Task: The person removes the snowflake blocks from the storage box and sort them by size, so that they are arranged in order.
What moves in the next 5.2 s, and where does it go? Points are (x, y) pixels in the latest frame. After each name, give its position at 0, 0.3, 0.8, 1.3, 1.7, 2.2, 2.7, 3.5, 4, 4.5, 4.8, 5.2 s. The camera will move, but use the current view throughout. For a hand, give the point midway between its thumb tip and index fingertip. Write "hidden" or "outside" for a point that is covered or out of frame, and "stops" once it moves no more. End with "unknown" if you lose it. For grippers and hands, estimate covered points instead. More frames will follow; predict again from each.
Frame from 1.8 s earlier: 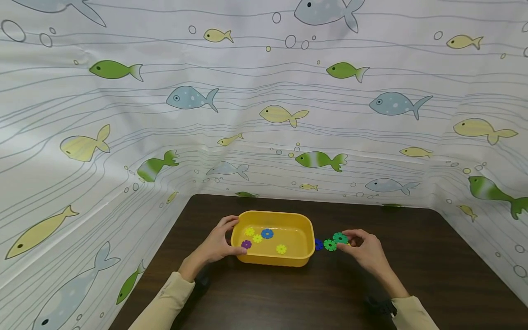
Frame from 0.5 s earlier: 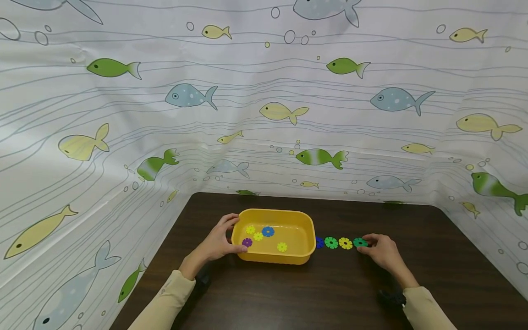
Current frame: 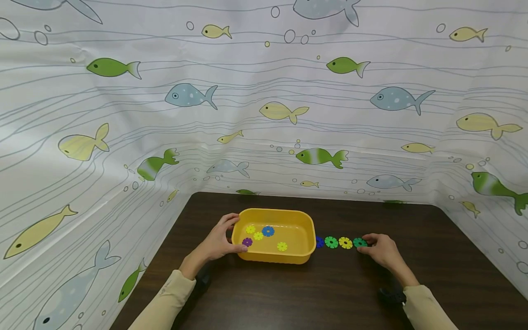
light blue snowflake block: (268, 231) (268, 231) (268, 231) (268, 231) (268, 231) (268, 231) (267, 230) (268, 232) (274, 229) (293, 226) (309, 227) (333, 228)
right hand: (359, 245) (358, 243) (334, 232) (303, 228) (284, 228) (268, 231) (262, 234) (264, 241) (269, 235) (289, 231) (304, 230) (330, 233)

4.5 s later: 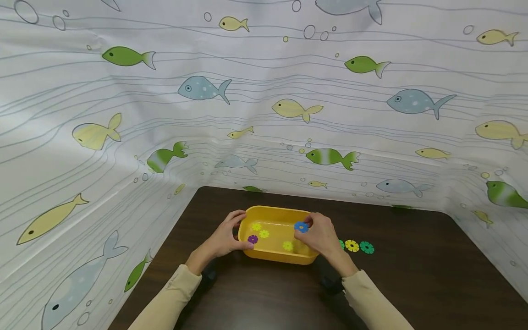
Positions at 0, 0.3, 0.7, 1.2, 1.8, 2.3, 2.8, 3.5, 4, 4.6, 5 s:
light blue snowflake block: (301, 226) (317, 228) (342, 231) (371, 238) (383, 244) stops
right hand: (297, 231) (313, 231) (339, 235) (368, 241) (381, 248) (381, 248) (383, 240) (340, 229) (305, 233) (287, 243) (284, 248)

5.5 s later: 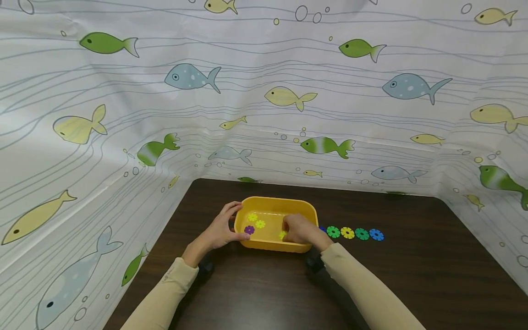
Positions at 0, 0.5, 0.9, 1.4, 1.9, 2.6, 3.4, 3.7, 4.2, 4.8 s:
small lime yellow snowflake block: (283, 235) (283, 234) (282, 234) (282, 229) (299, 223) (330, 223) (365, 228) (378, 228) (392, 234) (391, 236)
right hand: (280, 238) (278, 238) (278, 238) (277, 234) (296, 227) (327, 227) (362, 231) (374, 232) (390, 236) (390, 237)

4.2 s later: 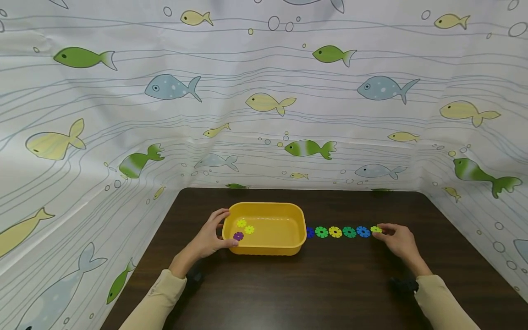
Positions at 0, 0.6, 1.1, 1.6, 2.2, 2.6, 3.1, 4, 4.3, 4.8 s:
right hand: (375, 232) (375, 233) (378, 231) (361, 221) (317, 220) (285, 220) (252, 226) (242, 232) (244, 235) (248, 233)

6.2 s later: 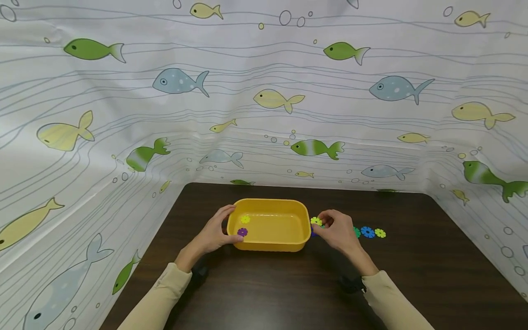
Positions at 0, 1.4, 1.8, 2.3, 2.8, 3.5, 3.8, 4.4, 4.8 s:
small lime yellow snowflake block: (316, 222) (382, 226) (392, 229) (392, 232) stops
right hand: (314, 225) (381, 230) (394, 231) (393, 235) (394, 234) (366, 224) (336, 223) (271, 225) (245, 234)

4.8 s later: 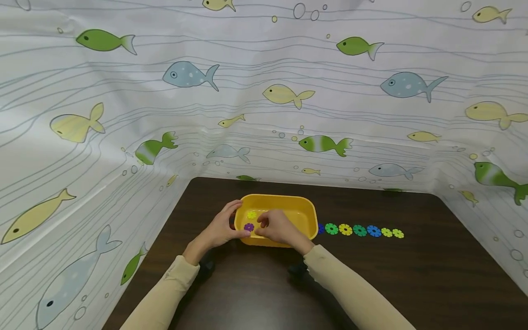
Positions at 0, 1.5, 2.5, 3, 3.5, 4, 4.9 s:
purple snowflake block: (248, 227) (250, 227) (263, 222) (278, 219) (299, 220) (330, 224) (386, 227)
right hand: (251, 229) (243, 232) (254, 229) (270, 225) (293, 225) (325, 228) (383, 230)

